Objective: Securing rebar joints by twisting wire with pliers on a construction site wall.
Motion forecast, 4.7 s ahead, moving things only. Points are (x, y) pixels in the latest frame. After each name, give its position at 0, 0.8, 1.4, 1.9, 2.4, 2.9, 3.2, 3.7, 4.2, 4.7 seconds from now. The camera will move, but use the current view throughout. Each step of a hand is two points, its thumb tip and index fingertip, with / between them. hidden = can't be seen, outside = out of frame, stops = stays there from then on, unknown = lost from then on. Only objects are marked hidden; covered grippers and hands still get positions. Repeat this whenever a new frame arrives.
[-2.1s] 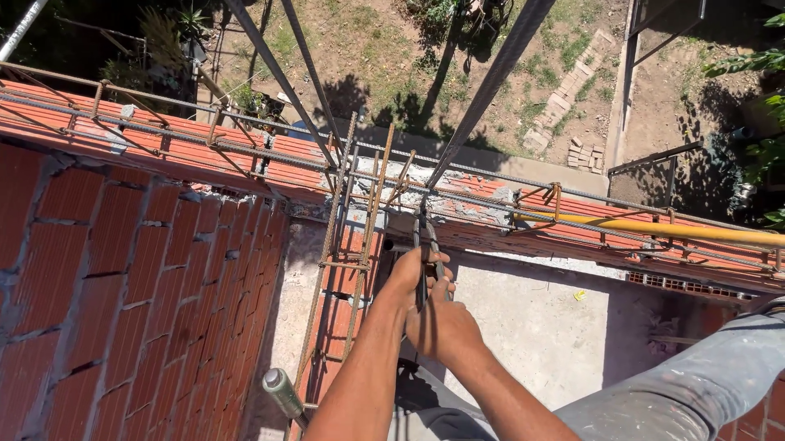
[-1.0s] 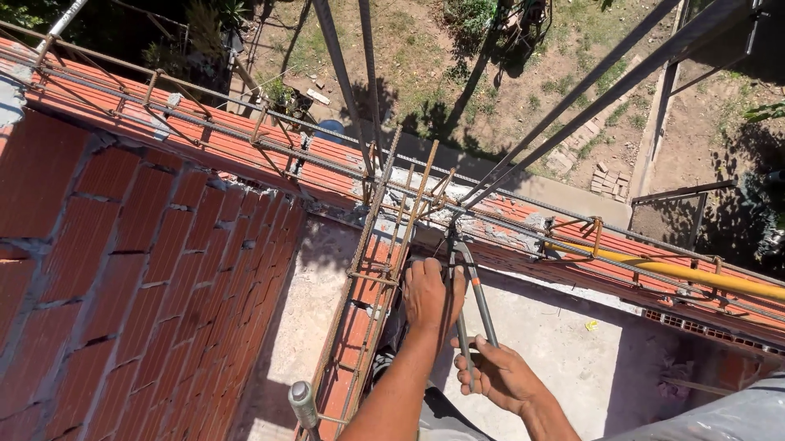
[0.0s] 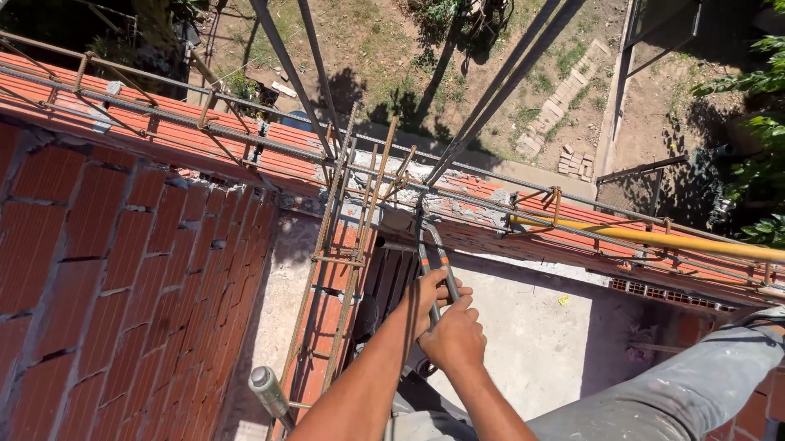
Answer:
long-handled steel pliers: (438, 279) (450, 273) (454, 268) (437, 289) (434, 291) (425, 292) (437, 289) (427, 294) (424, 292) (425, 282)
coil of tie wire: (426, 366) (463, 370) (483, 352) (448, 360) (437, 346) (446, 363) (435, 370) (414, 354) (445, 356) (424, 361)
left hand: (444, 267)/(460, 284) (461, 256)/(465, 275) (451, 235)/(465, 247) (438, 244)/(452, 251) (433, 248)/(434, 266) (430, 247)/(448, 256) (433, 255)/(431, 264) (438, 251)/(436, 259) (439, 233)/(422, 250) (430, 240)/(418, 246)
right hand: (425, 325)/(464, 298) (453, 306)/(472, 286) (470, 304)/(477, 289) (436, 302)/(420, 308) (416, 323)/(413, 335) (425, 306)/(400, 321) (434, 312)/(429, 327) (435, 306)/(404, 321) (413, 301)/(397, 311) (417, 318)/(434, 311)

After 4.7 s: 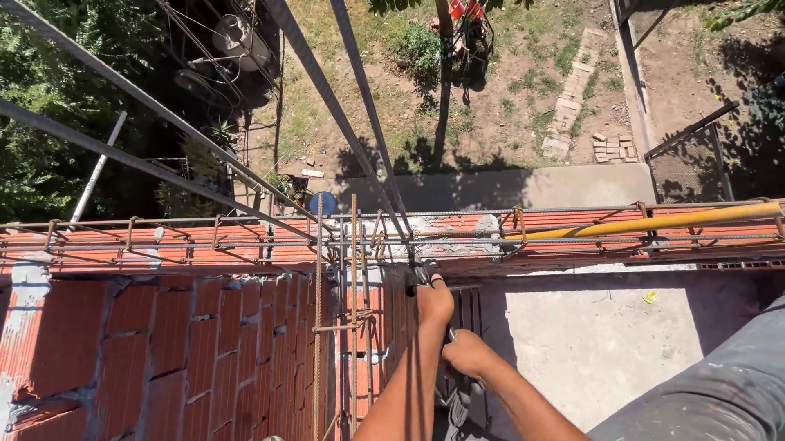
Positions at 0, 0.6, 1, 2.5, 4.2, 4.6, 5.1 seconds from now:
long-handled steel pliers: (443, 318) (441, 320) (436, 328) (462, 323) (577, 232) (589, 237) (616, 251)
coil of tie wire: (459, 398) (473, 383) (472, 382) hidden hidden hidden (537, 406)
left hand: (438, 277)/(432, 285) (438, 270)/(422, 291) (418, 288)/(424, 291) (453, 383)/(462, 400) (446, 361)/(477, 358) (485, 333)/(503, 324) (511, 296)/(523, 271)
right hand: (442, 356)/(457, 346) (436, 356)/(456, 357) (434, 341)/(443, 356) (482, 343)/(484, 334) (571, 210)/(571, 205) (590, 233)/(607, 250) (541, 352)/(522, 334)

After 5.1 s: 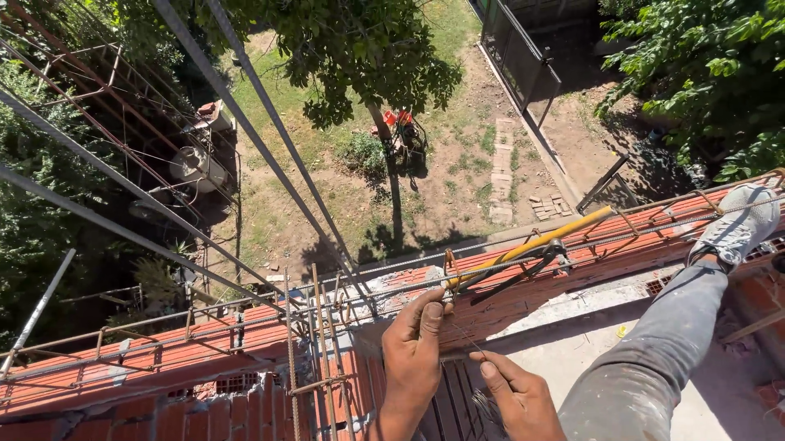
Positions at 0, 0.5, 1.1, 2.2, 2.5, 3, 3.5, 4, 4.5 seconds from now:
coil of tie wire: (487, 405) (493, 421) (510, 434) (569, 412) (577, 385) (603, 385) (523, 433) (587, 395) (612, 403)
left hand: (436, 308)/(444, 291) (366, 272)/(395, 282) (399, 246)/(418, 268) (559, 436)/(500, 436) (563, 405)/(526, 402) (557, 394)/(531, 398) (500, 413)/(488, 410) (555, 400)/(550, 394) (541, 395)/(529, 386)
right hand: (485, 364)/(471, 357) (476, 385)/(456, 385) outside/(486, 408) (570, 414)/outside (579, 391)/(558, 406) (608, 393)/(574, 392) outside (570, 402)/(569, 389) (587, 390)/(569, 391)

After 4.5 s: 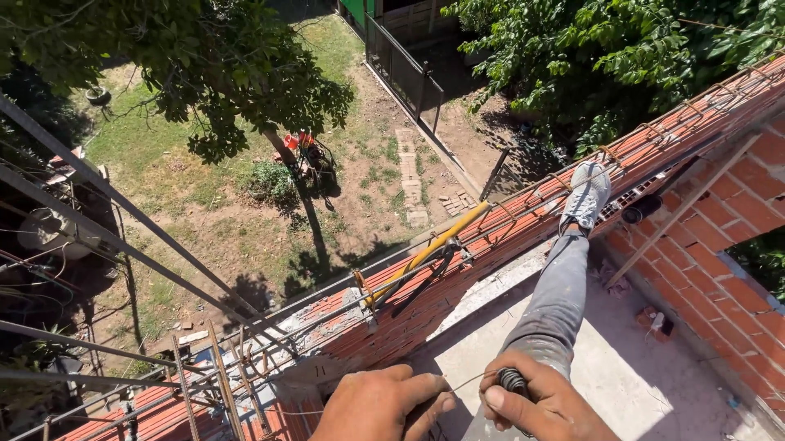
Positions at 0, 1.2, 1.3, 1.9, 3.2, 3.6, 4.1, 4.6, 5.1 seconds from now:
coil of tie wire: (513, 387) hidden hidden (493, 371) hidden (461, 377) (451, 368) (431, 383) (413, 396)
left hand: (452, 402)/(443, 395) (414, 388)/(423, 358) (407, 391)/(414, 361) (426, 391)/(431, 394) outside/(374, 422) (400, 421)/(404, 401) outside/(367, 380) outside (420, 426)/(402, 391)
right hand: (491, 381)/(479, 386) (536, 337)/(563, 333) unknown

